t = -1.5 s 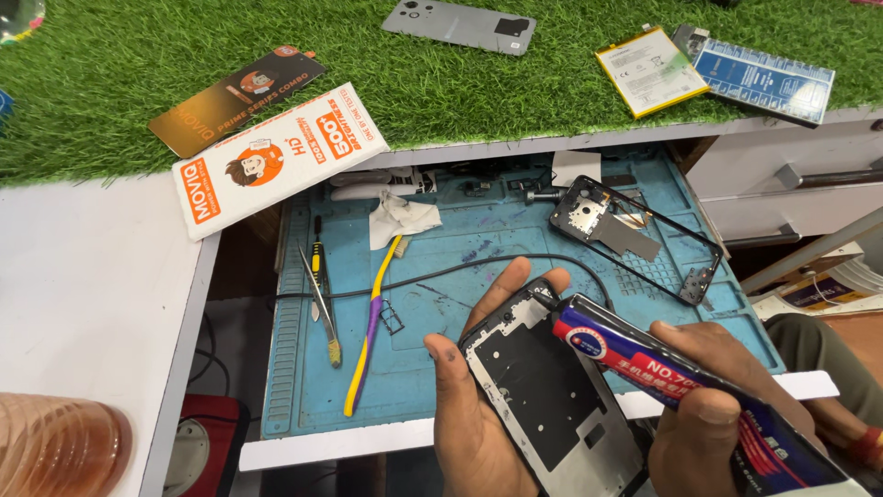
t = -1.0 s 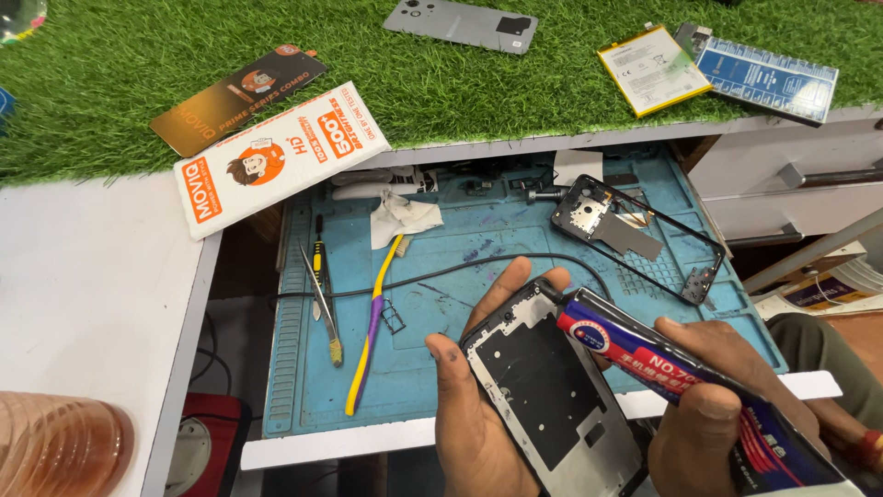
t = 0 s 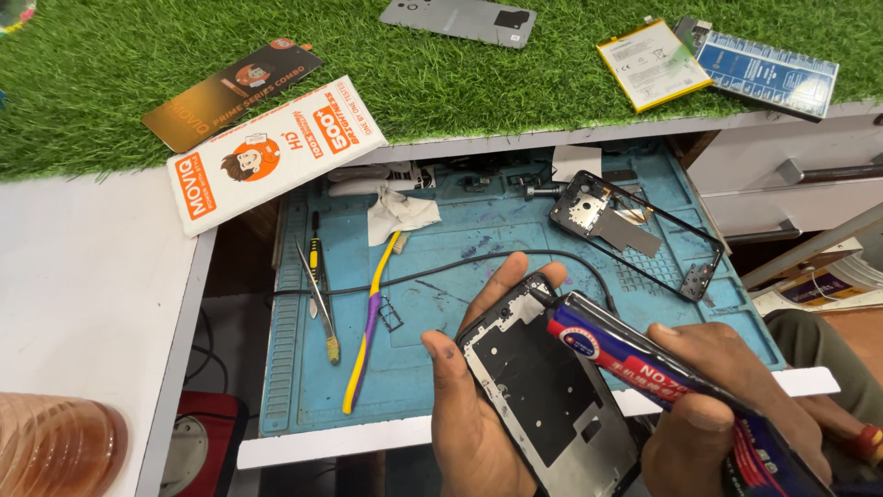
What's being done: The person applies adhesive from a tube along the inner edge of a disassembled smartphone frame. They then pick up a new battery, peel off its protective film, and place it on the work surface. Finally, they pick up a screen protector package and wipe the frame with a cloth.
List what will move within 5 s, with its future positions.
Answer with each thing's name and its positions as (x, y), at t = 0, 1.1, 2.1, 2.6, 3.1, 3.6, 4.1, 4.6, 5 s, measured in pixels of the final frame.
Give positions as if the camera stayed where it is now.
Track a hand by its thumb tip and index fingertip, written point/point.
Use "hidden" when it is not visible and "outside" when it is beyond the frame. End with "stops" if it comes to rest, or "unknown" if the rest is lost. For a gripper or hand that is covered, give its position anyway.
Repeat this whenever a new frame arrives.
black and silver phone midframe: (546, 391) (543, 387) (554, 345) (525, 326) (532, 342) stops
blue and red adhesive tube: (683, 391) (685, 380) (744, 255) (620, 358) (604, 384) (601, 384) (595, 394) (588, 398) (588, 400)
left hand: (416, 338)/(514, 265) (415, 337)/(507, 260) (415, 314)/(526, 276) (405, 308)/(497, 275) (414, 320)/(508, 290) (421, 319)/(515, 289) (424, 318)/(513, 293) stops
right hand: (753, 431)/(669, 330) (712, 389)/(686, 307) (801, 255)/(731, 231) (641, 348)/(593, 317) (615, 383)/(571, 339) (616, 381)/(575, 342) (605, 401)/(573, 347) (592, 408)/(570, 351) (592, 404)/(568, 352)

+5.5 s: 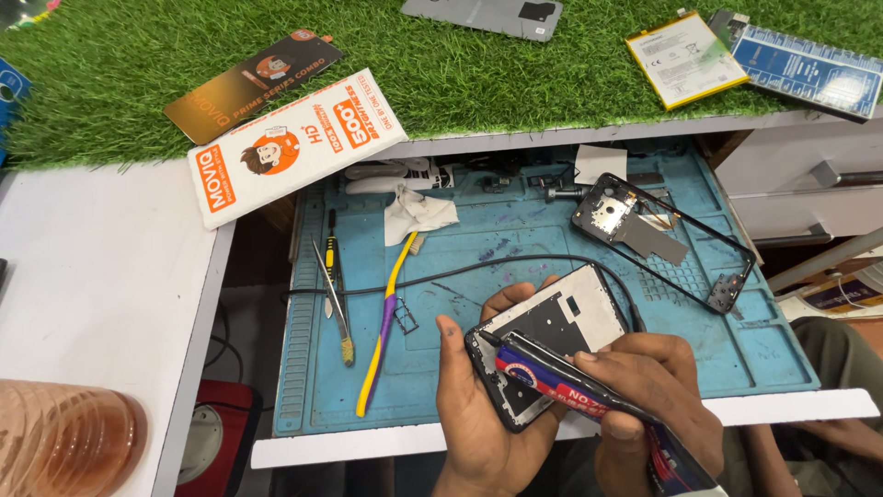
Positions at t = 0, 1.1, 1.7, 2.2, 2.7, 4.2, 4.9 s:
blue and red adhesive tube: (604, 406) (606, 392) (605, 390) (611, 385) (620, 381) (622, 376) (626, 376)
left hand: (436, 318)/(523, 291) (419, 318)/(515, 283) stops
right hand: (607, 415)/(584, 356) (603, 392)/(585, 342) (605, 385)/(589, 340) (607, 380)/(593, 338) (619, 377)/(604, 333) (624, 374)/(608, 333) (623, 372)/(611, 331)

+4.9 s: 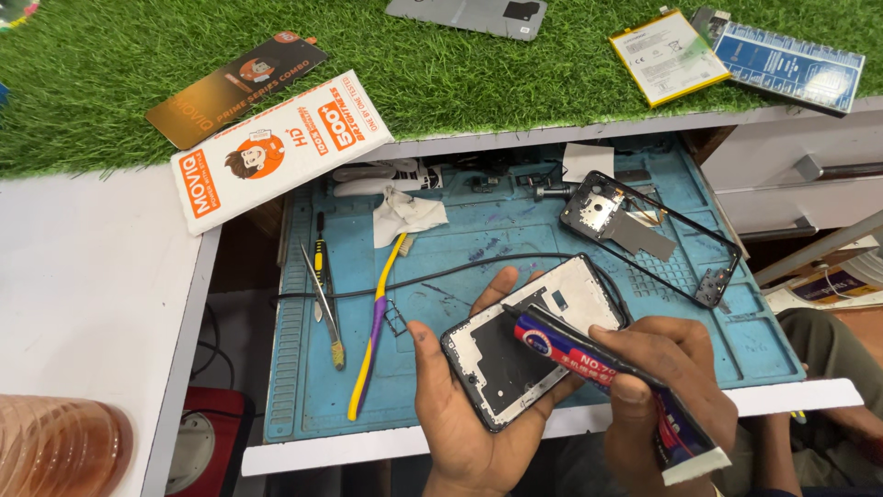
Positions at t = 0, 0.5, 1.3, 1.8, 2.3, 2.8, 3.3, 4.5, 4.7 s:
blue and red adhesive tube: (618, 373) (624, 368) (621, 371) (631, 363) (639, 357) (653, 349) (719, 320) (701, 319) (702, 320)
right hand: (615, 369)/(603, 328) (624, 361)/(612, 325) (619, 367)/(607, 326) (626, 358)/(618, 321) (635, 351)/(624, 315) (652, 338)/(644, 305) (724, 307)/(710, 287) (704, 310)/(694, 287) (702, 310)/(694, 286)

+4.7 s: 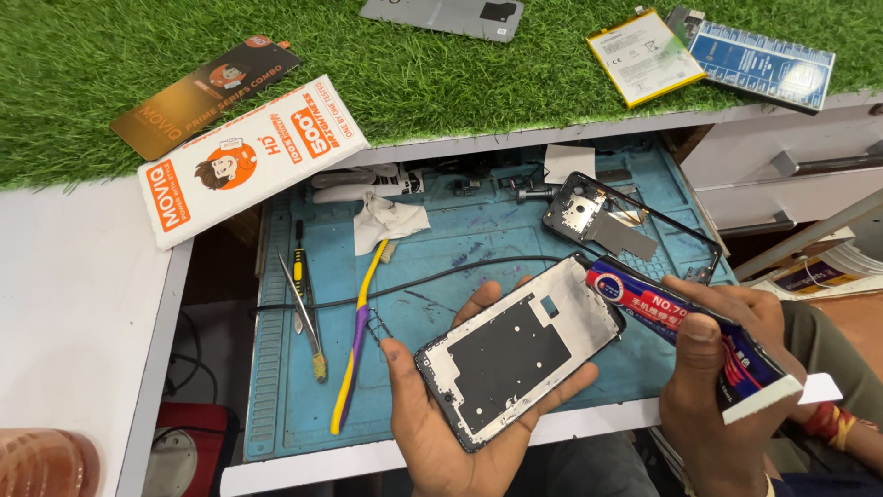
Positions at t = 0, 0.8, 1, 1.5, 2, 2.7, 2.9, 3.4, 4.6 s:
blue and red adhesive tube: (686, 319) (675, 323) (670, 325) (662, 325) (658, 330) (649, 340) (645, 339) (643, 340) (633, 354)
right hand: (685, 310)/(677, 285) (674, 311)/(670, 283) (667, 307)/(664, 282) (660, 313)/(661, 286) (656, 317)/(655, 293) (647, 329)/(646, 296) (643, 328)/(644, 298) (643, 326)/(642, 299) (631, 339)/(627, 305)

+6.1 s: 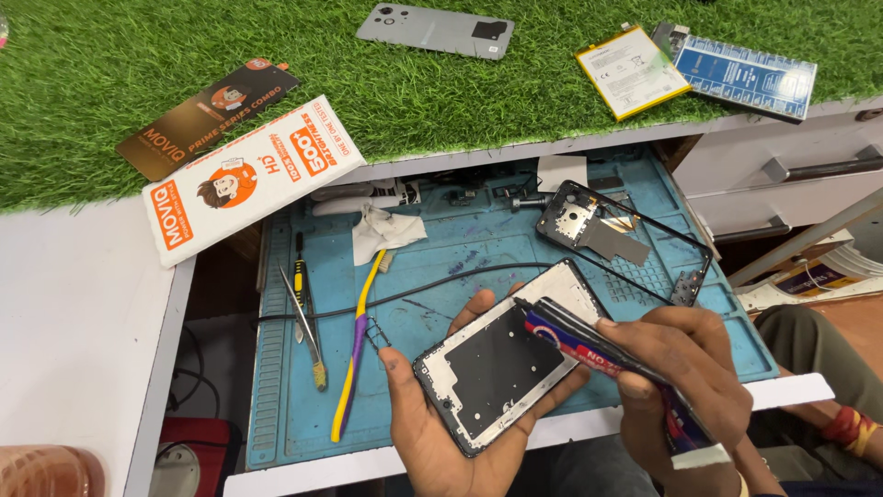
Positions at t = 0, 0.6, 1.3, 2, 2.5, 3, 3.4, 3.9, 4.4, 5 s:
black and silver phone midframe: (512, 358) (511, 358) (512, 358) (541, 376) (579, 397) (570, 425) (542, 419) (537, 403) stops
blue and red adhesive tube: (620, 370) (628, 364) (615, 377) (700, 273) (672, 234) (625, 272) (752, 359) (685, 381) (673, 377) (671, 377)
left hand: (378, 352)/(486, 295) (379, 350)/(486, 294) (379, 350)/(486, 293) (438, 397)/(504, 315) (494, 465)/(537, 343) (472, 350)/(570, 316) (449, 346)/(534, 311) (427, 331)/(509, 281) (428, 338)/(507, 287) (424, 338)/(502, 283)
right hand: (608, 361)/(609, 321) (619, 350)/(618, 315) (604, 375)/(601, 329) (743, 269)/(678, 246) (702, 232)/(650, 239) (671, 241)/(598, 242) (846, 373)/(754, 348) (712, 382)/(674, 327) (692, 388)/(639, 311) (755, 454)/(668, 338)

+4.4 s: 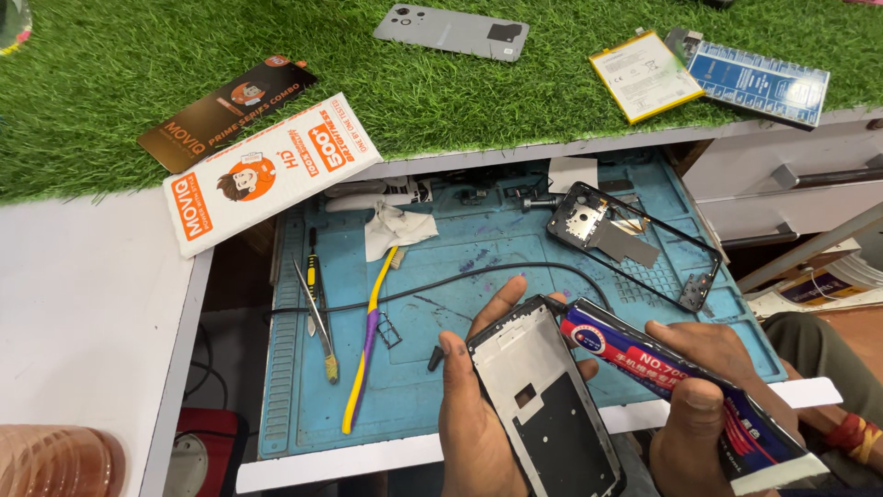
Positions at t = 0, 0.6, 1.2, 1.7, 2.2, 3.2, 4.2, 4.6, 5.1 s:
blue and red adhesive tube: (680, 378) (676, 380) (675, 380) (671, 382) (661, 391) (654, 403) (653, 405) (642, 414) (643, 414)
right hand: (699, 389)/(647, 313) (760, 458)/(674, 342) (729, 424)/(673, 343) (676, 385)/(658, 320) (679, 415)/(661, 350) (663, 392)/(646, 340) (669, 394)/(647, 337) (680, 446)/(653, 373) (667, 431)/(640, 354)

